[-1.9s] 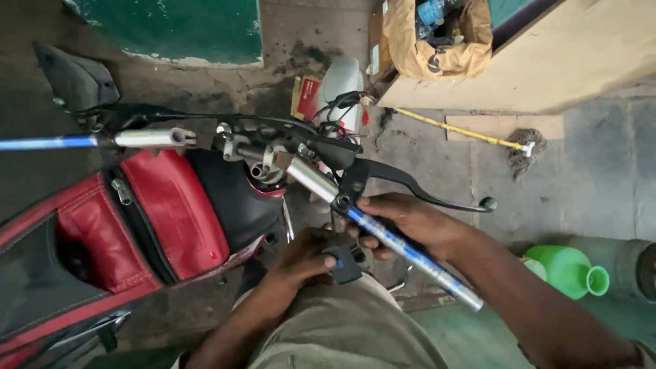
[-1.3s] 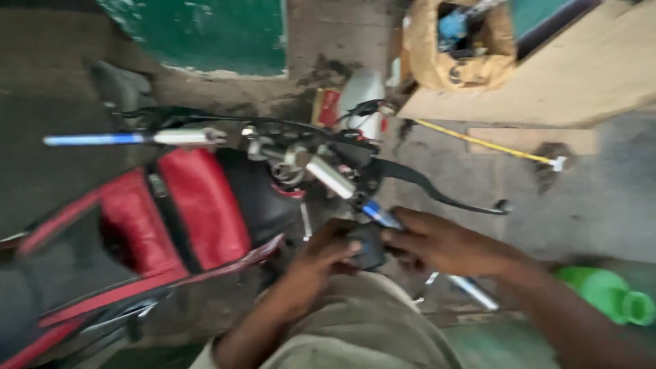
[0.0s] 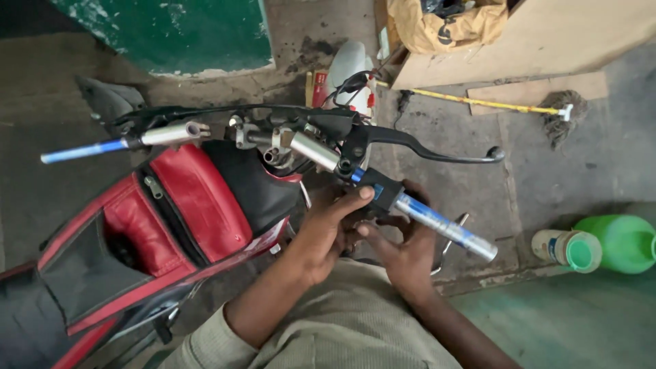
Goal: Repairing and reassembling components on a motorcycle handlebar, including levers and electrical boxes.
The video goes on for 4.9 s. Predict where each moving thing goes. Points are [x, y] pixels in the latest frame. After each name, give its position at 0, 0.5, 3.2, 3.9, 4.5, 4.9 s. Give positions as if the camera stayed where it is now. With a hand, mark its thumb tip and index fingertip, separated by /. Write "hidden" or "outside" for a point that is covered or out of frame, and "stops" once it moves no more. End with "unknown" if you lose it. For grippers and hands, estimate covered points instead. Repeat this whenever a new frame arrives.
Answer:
black switch box with blue button: [379, 193] [382, 196] [292, 274] [331, 219] [333, 212] [347, 201]
blue and silver handlebar with levers: [260, 136] [260, 136] [199, 174] [239, 136] [242, 134] [247, 135]
black cable bundle with red connectors: [354, 82] [354, 82] [393, 15] [360, 50] [341, 80] [341, 81]
left hand: [363, 195]/[363, 192] [365, 199]/[367, 193] [292, 261]/[290, 253] [360, 208]/[327, 198] [366, 203]/[331, 194] [378, 194]/[338, 184]
right hand: [362, 232]/[403, 185] [373, 217]/[401, 199] [409, 49]/[393, 39] [389, 64]/[376, 59] [362, 117]/[361, 116] [370, 175]/[368, 168]

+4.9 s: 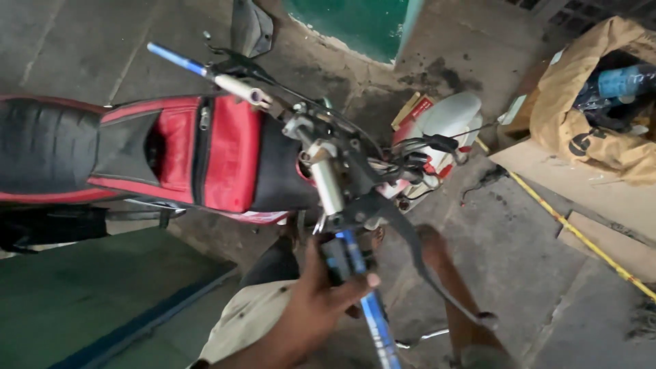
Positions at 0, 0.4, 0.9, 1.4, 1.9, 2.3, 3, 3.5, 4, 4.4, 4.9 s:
black switch box with blue button: [336, 261] [321, 268] [255, 238] [251, 234] [260, 235] [264, 233] [271, 231] [271, 231] [270, 234] [276, 237] [265, 245]
dark grey switch cover with holes: hidden hidden hidden [176, 134] [202, 131] [196, 131] [215, 121] [233, 128] [224, 133] [208, 131] [206, 131]
blue and silver handlebar with levers: [305, 137] [298, 112] stops
left hand: [366, 280]/[343, 239] [316, 276]/[332, 248] [246, 242]/[279, 233] [237, 240]/[272, 234] [246, 242]/[281, 234] [253, 237]/[285, 231] [256, 236]/[292, 228] [256, 238]/[290, 237] [255, 239]/[291, 233] [262, 243]/[296, 235] [239, 268]/[293, 229]
right hand: [412, 234]/[415, 227] [317, 259]/[319, 251] [171, 141]/[183, 129] [194, 148]/[208, 137] [222, 148]/[233, 141] [209, 147]/[230, 131] [230, 143]/[244, 132] [249, 154]/[259, 144] [241, 155]/[253, 144] [230, 147]/[242, 137] [228, 149]/[239, 137]

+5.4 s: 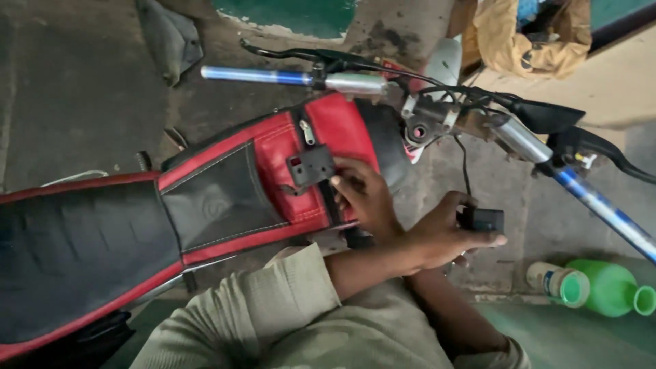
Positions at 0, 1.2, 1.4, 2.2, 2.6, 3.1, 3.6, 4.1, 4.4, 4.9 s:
black switch box with blue button: [484, 221] [443, 238] [433, 235] [432, 238] [435, 231] [429, 230] [426, 218] [431, 219] [423, 219] [415, 220]
dark grey switch cover with holes: [311, 166] [321, 168] [315, 169] [312, 148] [330, 164] stops
left hand: [504, 242]/[476, 209] [309, 197]/[302, 152] [314, 191]/[308, 148] [312, 163]/[296, 133] [264, 204]/[276, 160] [238, 212]/[247, 200] [246, 208]/[263, 194] [250, 196]/[256, 193] [268, 206]/[277, 194] [291, 200]/[294, 190]
right hand: [337, 182]/[336, 164] [445, 236]/[450, 214] [439, 226]/[443, 205] [438, 229]/[442, 209] [423, 232]/[440, 208] [415, 235]/[439, 206] [405, 225]/[428, 195] [409, 225]/[433, 199] [402, 225]/[431, 197] [396, 223]/[421, 199]

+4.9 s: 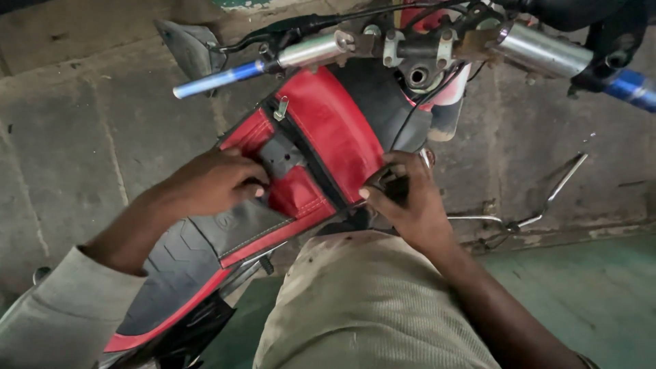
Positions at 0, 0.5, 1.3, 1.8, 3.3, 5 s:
black switch box with blue button: [388, 184] [386, 184] [382, 184] [391, 180] [433, 150] hidden
dark grey switch cover with holes: [280, 156] [280, 156] [286, 154] [313, 140] [402, 155] hidden
left hand: [258, 196]/[264, 185] [280, 213]/[281, 202] [294, 209]/[303, 196] [310, 128]/[313, 116] [384, 101]/[402, 118] unknown
right hand: [367, 194]/[390, 159] [364, 191]/[380, 156] [361, 191]/[369, 167] [369, 187]/[376, 165] [425, 195]/[427, 170] outside

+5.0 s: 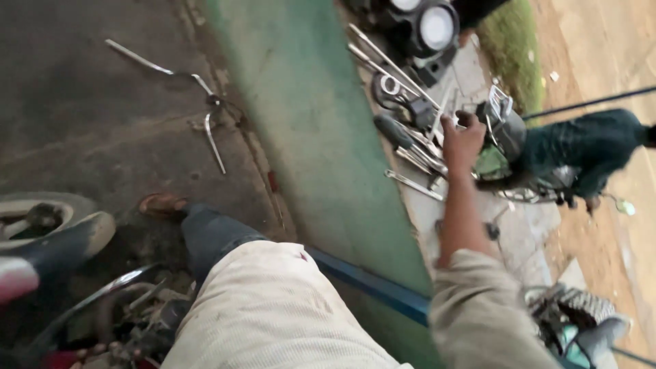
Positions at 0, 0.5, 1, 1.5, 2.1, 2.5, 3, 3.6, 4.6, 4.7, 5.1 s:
black rubber throttle grip: [488, 231] [488, 231] [306, 219] [70, 205] [41, 232] outside outside outside outside outside outside
right hand: [440, 120]/[453, 119] [489, 193]/[546, 198] unknown

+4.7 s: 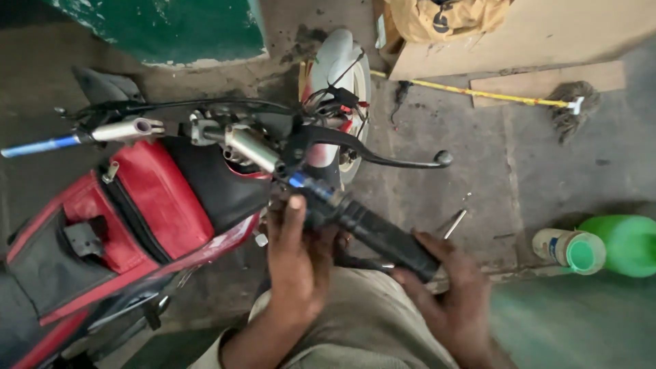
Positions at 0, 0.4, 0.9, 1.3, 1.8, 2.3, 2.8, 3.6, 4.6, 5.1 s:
black switch box with blue button: [314, 208] [281, 217] [248, 285] [236, 295] [242, 333] [253, 307] [251, 309] [271, 277] [292, 240] [298, 229]
black rubber throttle grip: [385, 238] [355, 257] [290, 333] [279, 341] [288, 329] [296, 319] [292, 318] [325, 302] [361, 266] [367, 254]
blue and silver handlebar with levers: [212, 133] [214, 133] [215, 134] [204, 142] [201, 177] [203, 164] [195, 169] [206, 155] [215, 153] [218, 147]
black cable bundle with red connectors: [343, 97] [343, 97] [343, 97] [343, 97] [339, 131] [358, 99] [376, 101] [365, 93] [360, 46] [359, 54]
left hand: [296, 206]/[298, 196] [310, 208]/[296, 197] [274, 286]/[259, 258] [263, 296]/[247, 278] [272, 317]/[258, 299] [281, 297]/[258, 286] [269, 296]/[249, 287] [294, 263]/[270, 255] [314, 223]/[290, 219] [320, 214]/[294, 207]
right hand: [399, 273]/[422, 233] [383, 324]/[393, 248] [364, 269]/[351, 250] [321, 212]/[315, 209] [312, 148]/[309, 144] [318, 128]/[323, 120] [339, 136]/[327, 140] [335, 147]/[327, 160] [322, 116]/[317, 115] [351, 99]/[342, 106]

